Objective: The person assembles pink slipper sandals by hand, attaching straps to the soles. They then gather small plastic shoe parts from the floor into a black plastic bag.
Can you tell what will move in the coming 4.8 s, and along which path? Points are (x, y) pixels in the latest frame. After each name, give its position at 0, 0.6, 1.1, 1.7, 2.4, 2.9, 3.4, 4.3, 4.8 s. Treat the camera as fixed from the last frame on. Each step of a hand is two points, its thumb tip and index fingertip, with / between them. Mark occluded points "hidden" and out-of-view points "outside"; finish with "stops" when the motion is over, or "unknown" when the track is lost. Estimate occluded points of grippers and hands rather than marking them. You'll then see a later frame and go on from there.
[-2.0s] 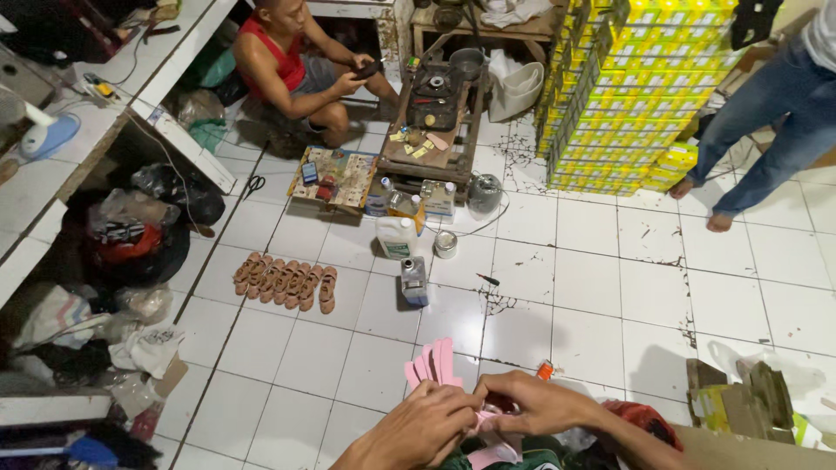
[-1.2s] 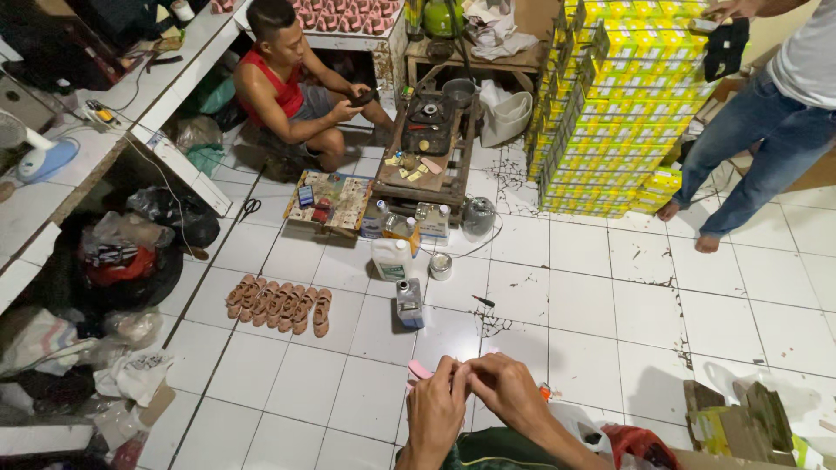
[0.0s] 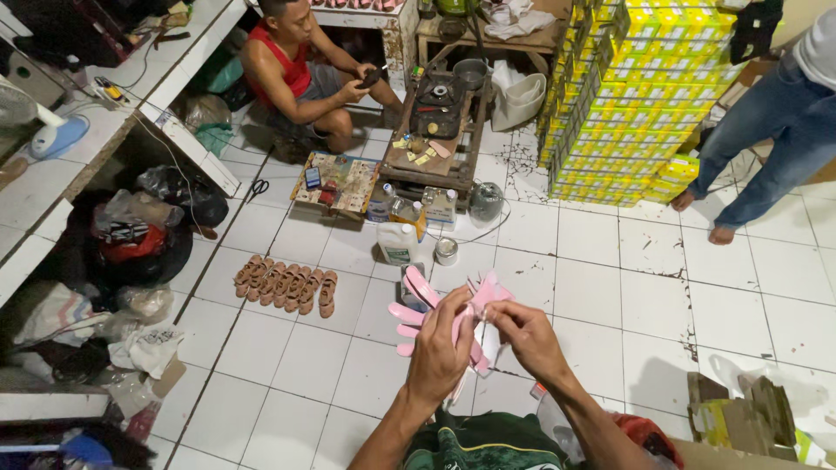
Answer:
bundle of pink sandal straps: (464, 311) (451, 310) (455, 313) (440, 331) (397, 288) (320, 383) outside outside outside
white tying string: (478, 324) (452, 313) (456, 318) hidden hidden (363, 392) outside outside outside
left hand: (469, 319)/(466, 296) (433, 300)/(429, 307) (427, 325)/(422, 321) (428, 311)/(424, 312) (416, 318)/(420, 310) (301, 395)/(294, 393) outside outside outside
right hand: (487, 313)/(479, 313) (475, 311)/(474, 307) (473, 308)/(471, 307) (444, 319)/(438, 325) (415, 297)/(413, 303) (317, 371)/(314, 383) (259, 449)/(265, 455) outside outside

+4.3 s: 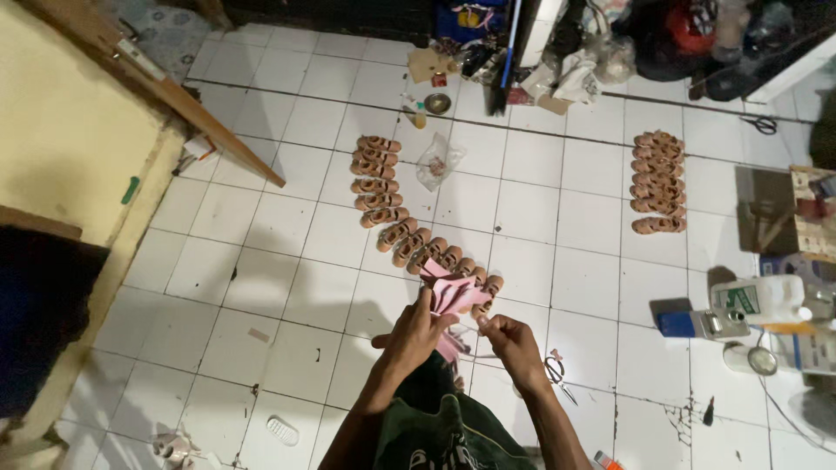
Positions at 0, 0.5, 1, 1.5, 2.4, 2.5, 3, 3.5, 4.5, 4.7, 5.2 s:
bundle of pink sandal straps: (451, 300) (305, 186) (220, 68) outside outside outside outside outside outside stops
white tying string: (470, 334) (370, 247) (291, 145) outside hidden hidden hidden outside hidden hidden hidden
left hand: (456, 318)/(434, 290) (325, 199)/(307, 178) (243, 101)/(240, 88) outside outside outside outside outside outside outside outside
right hand: (485, 325)/(487, 342) (354, 180)/(348, 190) (263, 71)/(250, 79) outside outside outside outside outside outside outside outside

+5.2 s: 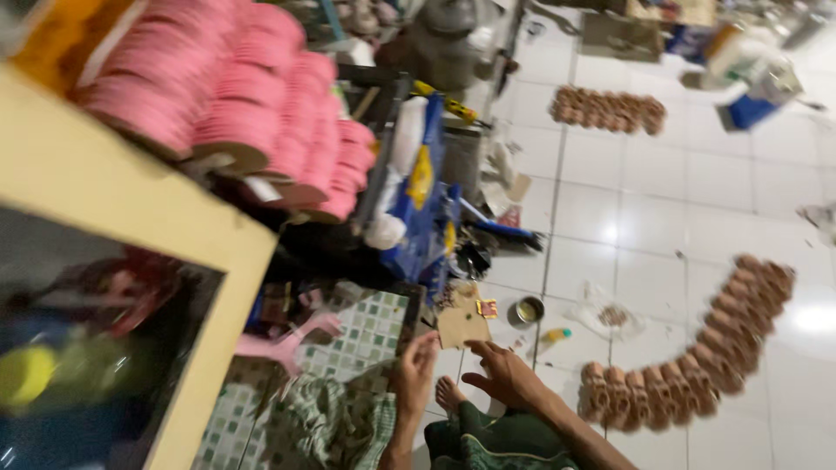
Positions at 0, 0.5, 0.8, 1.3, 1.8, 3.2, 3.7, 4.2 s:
empty white plastic bag: (398, 170) (398, 170) (398, 170) (398, 170) (398, 170) (398, 170) (381, 151) (360, 125)
cigarette: (479, 353) (513, 348) (572, 339) (604, 339) hidden (524, 315) hidden hidden
left hand: (433, 341)/(434, 332) (509, 354)/(508, 344) (573, 346)/(567, 330) (613, 341)/(602, 336) (619, 350)/(609, 349) (394, 237)/(377, 224) (419, 214)/(374, 198) (342, 180)/(319, 147)
right hand: (464, 379)/(465, 342) (537, 372)/(533, 351) (582, 365)/(566, 343) (614, 353)/(595, 346) (618, 363)/(601, 353) (540, 319)/(529, 309) (493, 292)/(487, 283) (472, 273)/(467, 252)

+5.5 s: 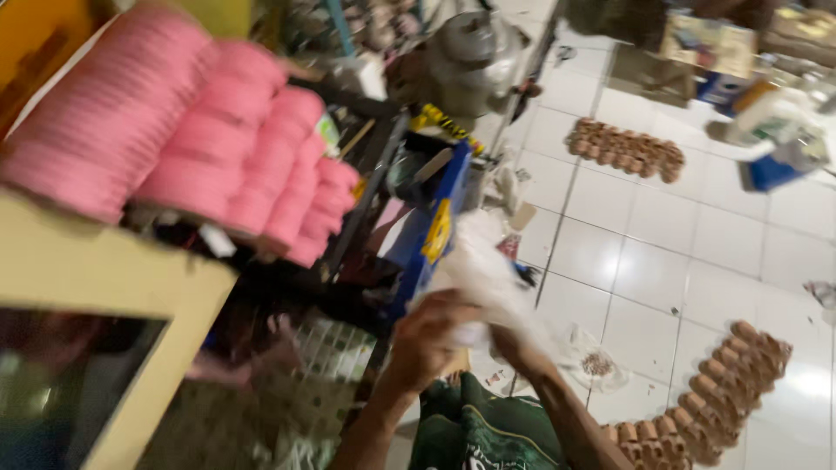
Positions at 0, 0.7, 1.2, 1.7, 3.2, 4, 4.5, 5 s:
blue plastic drawer with yellow latch: (435, 232) (420, 208) hidden hidden hidden hidden hidden hidden
empty white plastic bag: (481, 281) (577, 342) (617, 367) outside outside outside outside outside
left hand: (459, 328)/(475, 308) (450, 240)/(444, 205) unknown
right hand: (483, 319)/(474, 315) (543, 358)/(532, 346) (561, 361)/(550, 358) outside outside outside outside outside

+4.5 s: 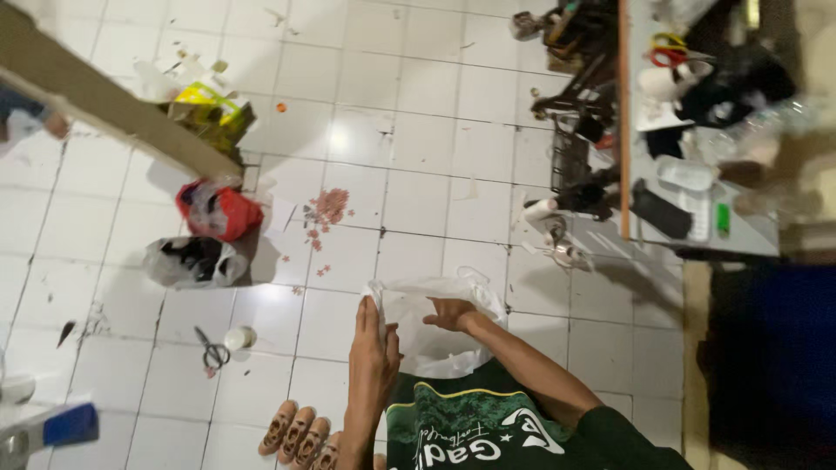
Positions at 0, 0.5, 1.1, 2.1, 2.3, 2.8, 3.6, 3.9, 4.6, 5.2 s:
empty white plastic bag: (435, 320) (142, 225) (22, 159) (158, 246) (144, 250) (152, 257) stops
black plastic bag: (199, 256) (199, 256) (199, 256) (187, 253) (200, 257) (198, 250) (211, 257) (224, 256) (256, 271) (252, 269)
left hand: (389, 329)/(370, 294) (279, 296)/(257, 281) (202, 253)/(173, 255) (260, 266)/(262, 264) (247, 260)/(250, 269) (193, 256)/(194, 260) (208, 274)/(183, 286) (216, 268)/(209, 270) (251, 308)/(244, 303) (257, 303)/(252, 300)
right hand: (408, 319)/(417, 289) (293, 279)/(295, 257) (230, 232)/(222, 211) (188, 252)/(177, 245) (206, 250)/(207, 251) (222, 247)/(232, 242) (194, 232)/(190, 232) (206, 246)/(196, 241) (235, 283)/(241, 283) (204, 275)/(207, 272)

